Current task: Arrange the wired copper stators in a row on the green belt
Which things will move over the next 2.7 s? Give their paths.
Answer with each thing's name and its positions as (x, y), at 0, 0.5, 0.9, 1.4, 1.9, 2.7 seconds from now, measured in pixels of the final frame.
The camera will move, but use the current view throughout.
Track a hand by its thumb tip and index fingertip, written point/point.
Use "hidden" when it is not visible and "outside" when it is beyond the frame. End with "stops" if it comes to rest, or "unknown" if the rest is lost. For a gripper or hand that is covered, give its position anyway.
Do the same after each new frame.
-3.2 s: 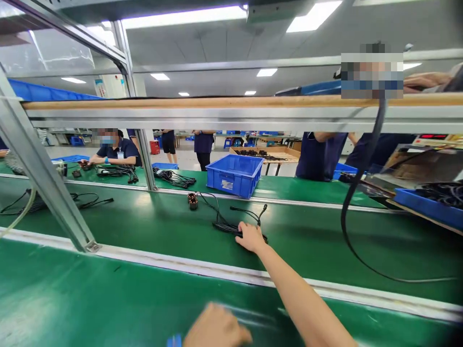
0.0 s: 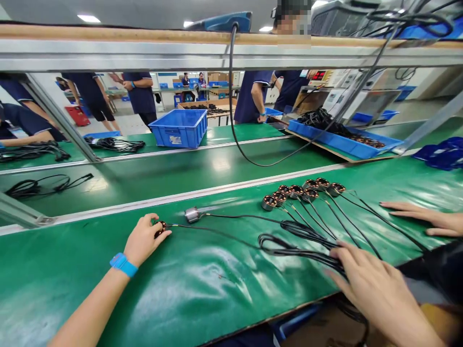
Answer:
copper stator with black cable: (161, 229) (184, 226) (182, 229) (175, 233) (187, 247) (189, 244)
copper stator with black cable: (192, 215) (195, 212) (182, 215) (183, 219) (193, 229) (193, 229)
left hand: (170, 231)/(163, 231) (191, 241)/(184, 235) (180, 240)/(183, 233) (171, 244)/(172, 241) (192, 257)/(190, 250) (189, 258)/(199, 251)
right hand: (331, 272)/(333, 260) (307, 274)/(314, 268) (312, 274)/(327, 276) (311, 245)/(323, 249) (281, 239)/(283, 229) (207, 234)/(205, 238)

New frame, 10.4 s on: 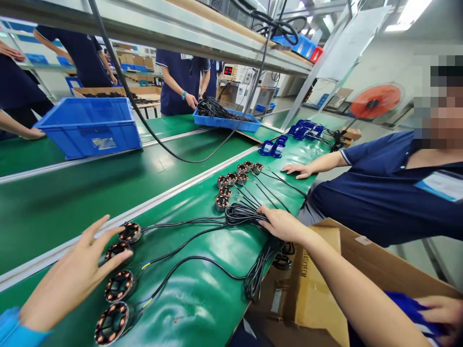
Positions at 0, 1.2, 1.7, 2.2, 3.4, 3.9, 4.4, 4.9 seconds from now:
copper stator with black cable: (112, 323) (112, 323) (112, 323) (112, 323) (112, 323) (112, 323) (115, 334) (126, 318)
left hand: (124, 251)/(124, 229) (126, 266)/(125, 261) (125, 266)/(122, 267) (121, 266)/(126, 258) (130, 242)/(141, 239) (124, 244)/(133, 237) unknown
right hand: (263, 219)/(258, 214) (257, 220)/(255, 214) (262, 219)/(258, 219) (141, 240)/(134, 245) (149, 223)/(149, 235) (177, 237)/(169, 227) (249, 322)/(239, 314) (267, 328)/(258, 320)

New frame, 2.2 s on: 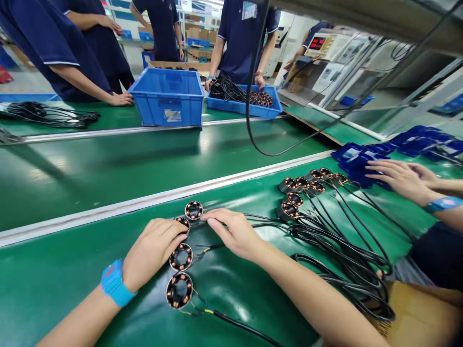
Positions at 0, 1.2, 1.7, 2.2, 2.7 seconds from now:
copper stator with black cable: (179, 290) (179, 290) (179, 290) (160, 283) (173, 278)
left hand: (185, 238)/(189, 232) (192, 217)/(200, 217) (189, 218)/(196, 214) unknown
right hand: (209, 222)/(200, 223) (211, 204)/(206, 215) (249, 235)/(239, 218) outside/(278, 331) outside

